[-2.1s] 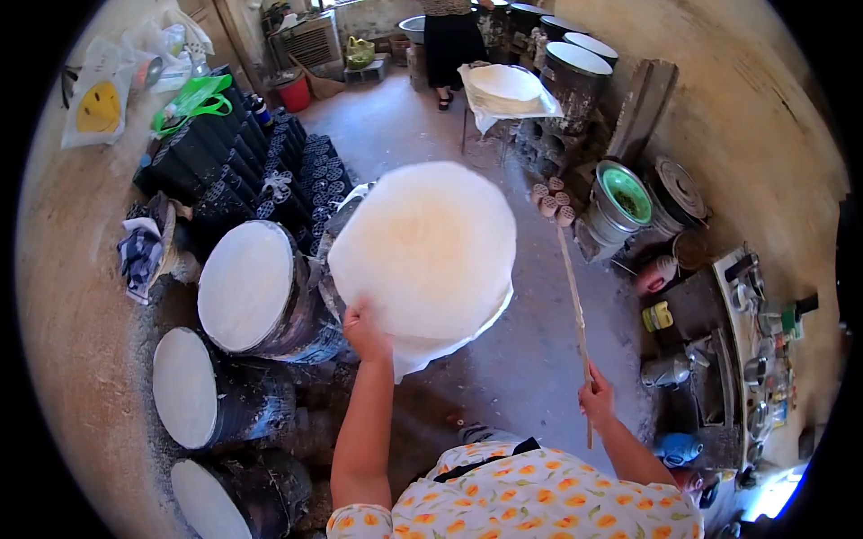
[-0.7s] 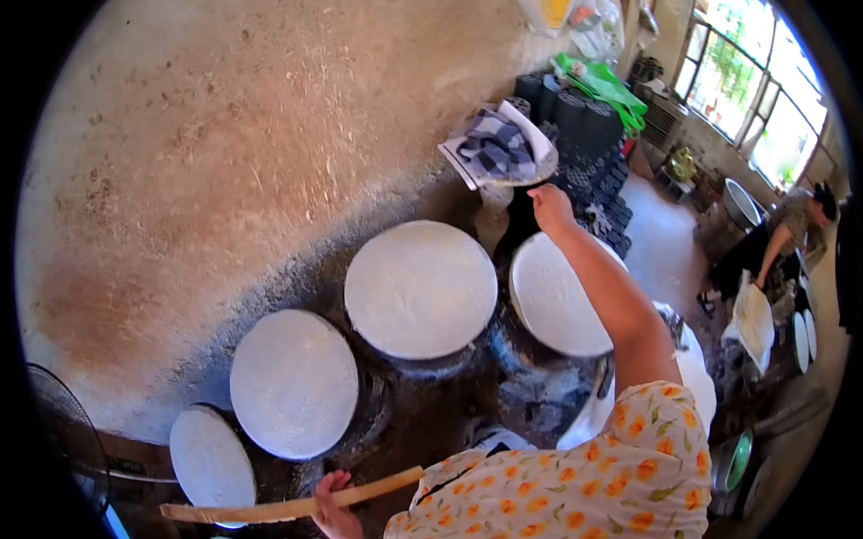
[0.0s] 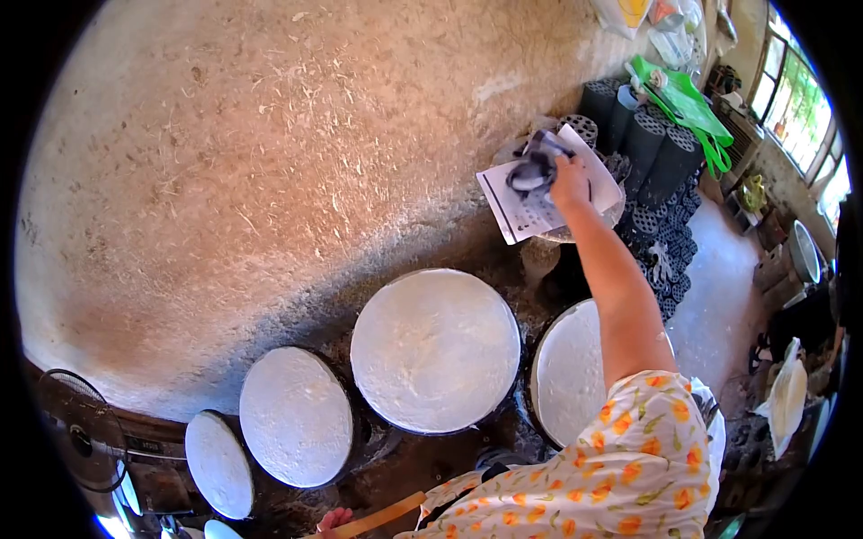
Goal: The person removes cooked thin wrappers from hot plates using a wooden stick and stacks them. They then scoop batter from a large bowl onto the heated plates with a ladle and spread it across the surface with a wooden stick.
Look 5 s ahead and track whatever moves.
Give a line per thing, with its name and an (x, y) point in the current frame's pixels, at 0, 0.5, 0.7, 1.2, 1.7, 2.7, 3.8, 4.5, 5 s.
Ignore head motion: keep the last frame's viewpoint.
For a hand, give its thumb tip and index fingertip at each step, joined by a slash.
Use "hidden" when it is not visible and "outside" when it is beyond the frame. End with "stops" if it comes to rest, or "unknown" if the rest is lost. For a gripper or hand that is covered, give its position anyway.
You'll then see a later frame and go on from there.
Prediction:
long flat wooden stick: (353, 527) (297, 513) (309, 512) (337, 509) (365, 505) (301, 516) (305, 530) outside outside
dark checkered towel: (541, 168) (617, 141) (563, 229) (341, 484) (200, 482) (471, 376) (528, 185) (540, 200) (540, 200)
left hand: (321, 526)/(332, 513) (305, 501)/(318, 486) (298, 494)/(313, 480) (298, 486)/(313, 475) (300, 487)/(316, 478) (310, 500)/(325, 493) (316, 513)/(325, 506) outside outside
right hand: (558, 181)/(557, 161) (638, 171)/(629, 146) (622, 325)/(605, 293) (550, 475)/(526, 460) (557, 496)/(533, 487) (533, 375)/(509, 374) (550, 201)/(533, 159) outside outside

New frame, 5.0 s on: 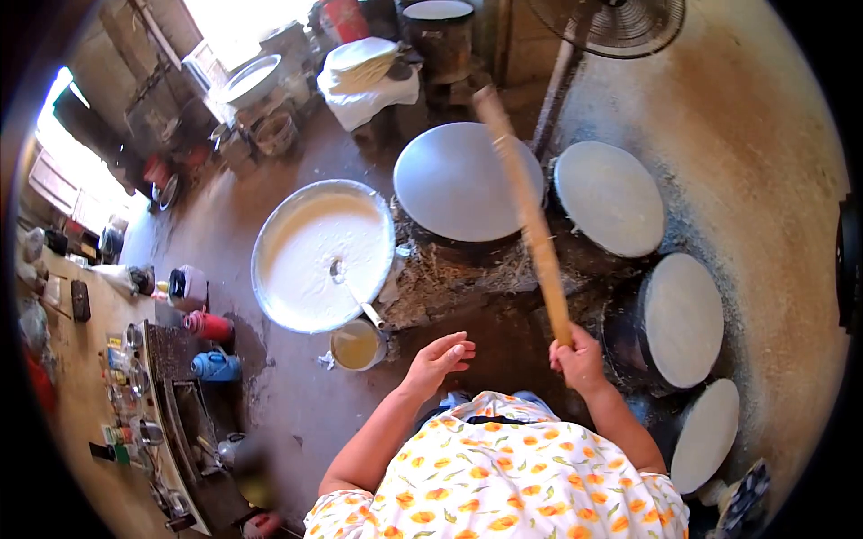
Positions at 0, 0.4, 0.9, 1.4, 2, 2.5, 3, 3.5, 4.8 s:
long flat wooden stick: (533, 222) (525, 185) (564, 211) (596, 330) (533, 393) (500, 406) (502, 413) (502, 414) (545, 348)
left hand: (460, 347)/(466, 335) (397, 340)/(405, 339) (400, 300)/(411, 301) (468, 304)/(472, 305) (529, 282)/(527, 283) (528, 268)/(528, 271) (527, 266)/(524, 262) (526, 270)/(528, 268) (477, 307)/(478, 305)
right hand: (559, 350)/(553, 320) (538, 274)/(534, 247) (547, 306)/(558, 280) (555, 420)/(575, 402) (506, 465)/(523, 449) (468, 463)/(483, 452) (468, 461)/(481, 453) (467, 458)/(480, 451) (548, 438)/(557, 413)

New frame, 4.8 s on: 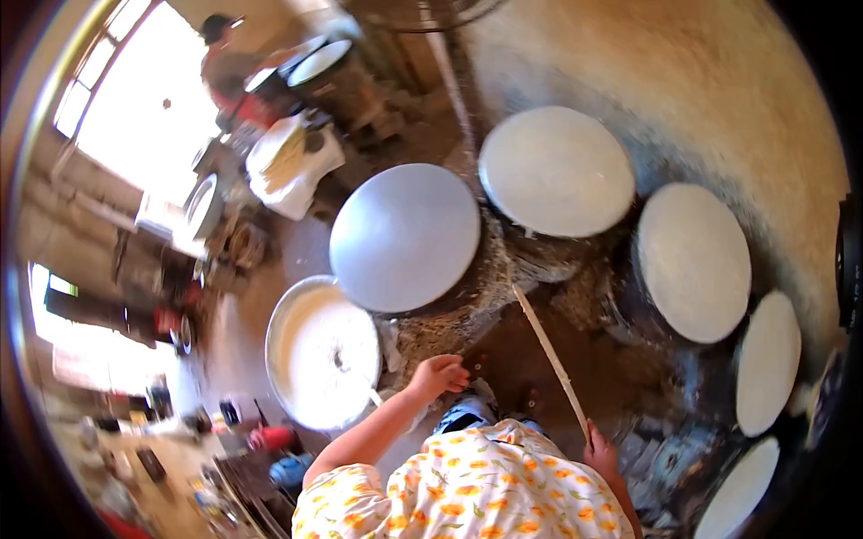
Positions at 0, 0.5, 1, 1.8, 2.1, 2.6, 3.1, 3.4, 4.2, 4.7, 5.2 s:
long flat wooden stick: (556, 362) (447, 291) (402, 272) (395, 264) (406, 262) (380, 252) (401, 256) (391, 260) (361, 264) (377, 264) (363, 279)
metal ladle with wooden handle: (361, 383) (356, 379) (315, 409) (335, 413) (334, 349) (307, 410) (313, 345) (351, 373) (318, 429) (306, 408) (324, 423)
left hand: (459, 364)/(462, 358) (369, 388)/(390, 391) (314, 417)/(317, 418) (333, 434)/(337, 435) (333, 359)/(335, 360) (313, 416)/(314, 416) (319, 353)/(320, 355) (349, 385)/(354, 389) (324, 435)/(326, 436) (313, 416)/(314, 418) (326, 438)/(325, 443)
right hand: (590, 448)/(590, 423) (513, 372)/(499, 350) (458, 350)/(444, 328) (459, 325)/(441, 304) (465, 333)/(448, 311) (440, 321)/(428, 300) (457, 332)/(444, 310) (448, 330)/(433, 308) (426, 320)/(405, 302) (442, 321)/(422, 301) (434, 328)/(411, 310)

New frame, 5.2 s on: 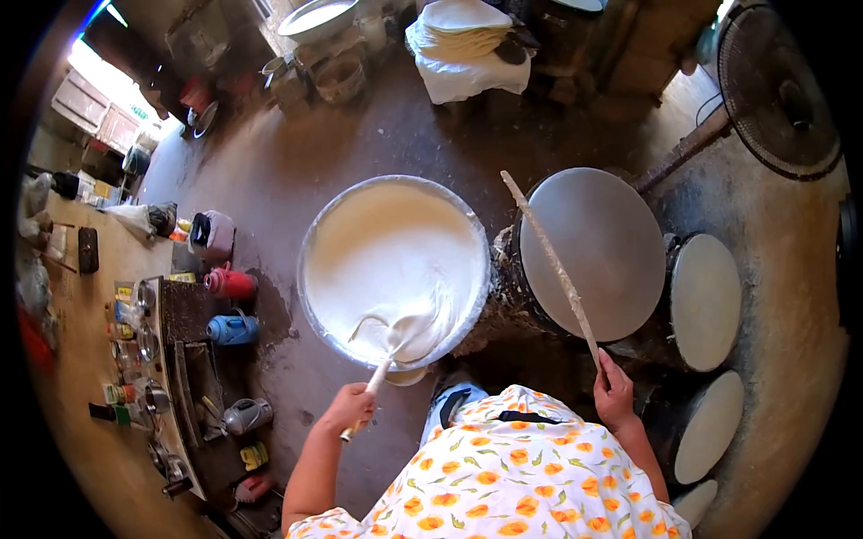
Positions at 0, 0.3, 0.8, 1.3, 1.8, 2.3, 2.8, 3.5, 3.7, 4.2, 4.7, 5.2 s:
long flat wooden stick: (561, 275) (585, 277) (571, 268) (547, 258) (557, 253) (547, 281) (658, 314) (648, 320) (643, 327) (641, 284) (621, 249) (643, 265)
metal ladle with wooden handle: (380, 373) (389, 316) (373, 292) (279, 346) (351, 350) (454, 293) (653, 286) (654, 197) (646, 201) (593, 228) (572, 215) (545, 226)
left hand: (376, 395)/(374, 401) (389, 322)/(387, 328) (360, 316)/(384, 308) (274, 421)/(291, 382) (342, 387)/(362, 382) (438, 337)/(446, 338) (631, 315)/(632, 321) (617, 235)/(638, 204) (615, 245)/(626, 220) (564, 266)/(576, 247) (537, 259)/(550, 251) (516, 272)/(527, 266)
right hand: (601, 377)/(601, 353) (607, 380)/(613, 357) (602, 374)/(606, 349) (594, 364)/(596, 331) (588, 359)/(586, 332) (606, 366)/(597, 352) (633, 409)/(647, 383) (615, 427)/(632, 404) (614, 414)/(630, 391) (620, 363)/(632, 337) (606, 330)/(614, 301) (625, 336)/(636, 310)

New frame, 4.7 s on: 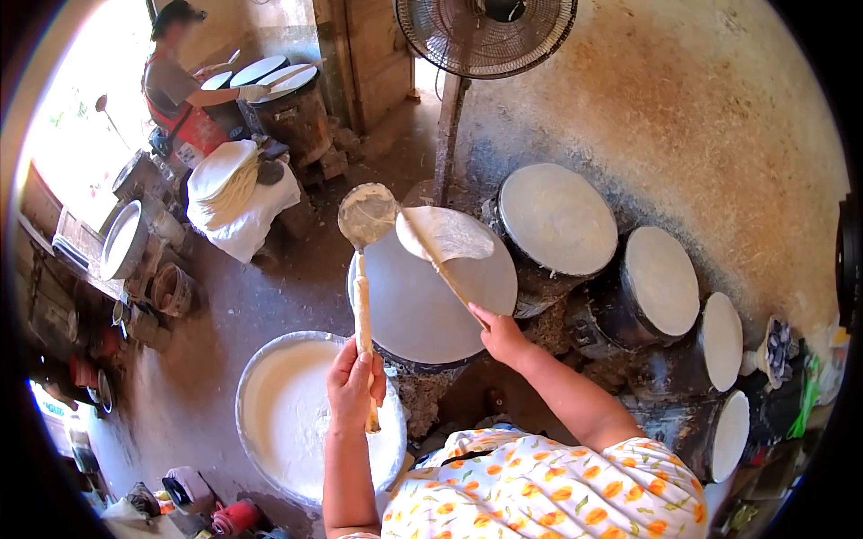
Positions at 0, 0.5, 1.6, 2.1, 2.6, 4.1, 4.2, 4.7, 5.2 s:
long flat wooden stick: (441, 267) (470, 258) (444, 252) (443, 302) (449, 310) (466, 344) (456, 354) (435, 366) (525, 324)
metal ladle with wooden handle: (363, 299) (357, 319) (346, 331) (350, 350) (349, 377) (356, 428) (350, 430) (333, 443) (347, 426)
left hand: (366, 353)/(371, 337) (367, 369)/(372, 357) (363, 379)/(368, 369) (370, 396)/(375, 389) (375, 420)/(379, 415) (376, 475)/(378, 443) (367, 474)/(370, 447) (351, 485)/(351, 464) (362, 469)/(365, 450)
right hand: (487, 330)/(472, 305) (508, 316)/(497, 293) (503, 300)/(481, 279) (525, 327)/(500, 311) (543, 317)/(512, 312) (544, 369)/(530, 357) (526, 387)/(508, 378) (498, 409)/(475, 399) (558, 391)/(548, 372)

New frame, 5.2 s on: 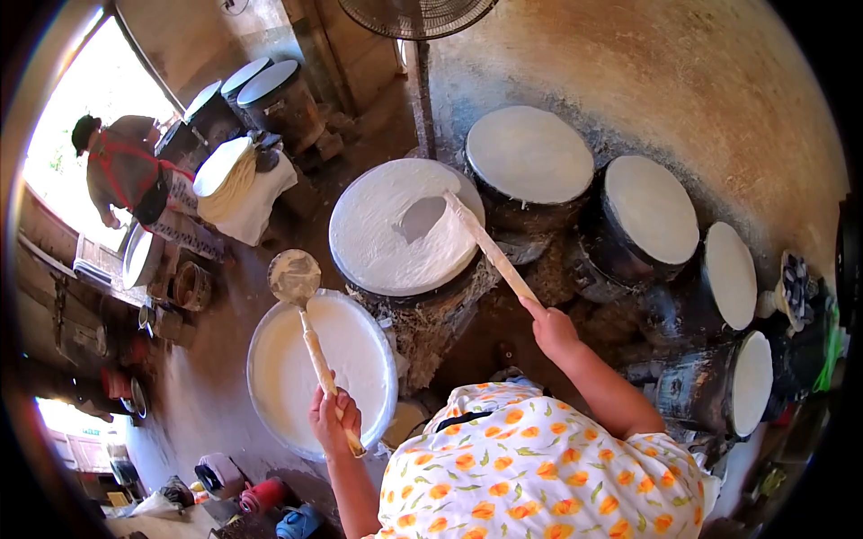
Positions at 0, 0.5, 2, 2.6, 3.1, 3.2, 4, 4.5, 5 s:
long flat wooden stick: (492, 252) (487, 234) (472, 228) (449, 219) (459, 273) (446, 281) (420, 318) (555, 294) (713, 319)
metal ladle with wooden handle: (314, 350) (330, 331) (358, 309) (372, 285) (395, 300) (401, 309) (294, 394) hidden hidden
left hand: (328, 392)/(332, 375) (344, 377)/(348, 358) (357, 360)/(369, 339) (377, 319)/(384, 325) (403, 327)/(408, 334) (406, 333)/(412, 336) (297, 429)/(310, 406) (417, 375)/(418, 371) (534, 317)/(537, 322)
right hand: (536, 321)/(523, 300) (540, 296)/(523, 280) (519, 279)/(505, 254) (502, 264)/(483, 244) (518, 317)/(496, 296) (514, 328)/(489, 309) (497, 363)/(473, 344) (581, 377)/(581, 346) (688, 389)/(706, 367)

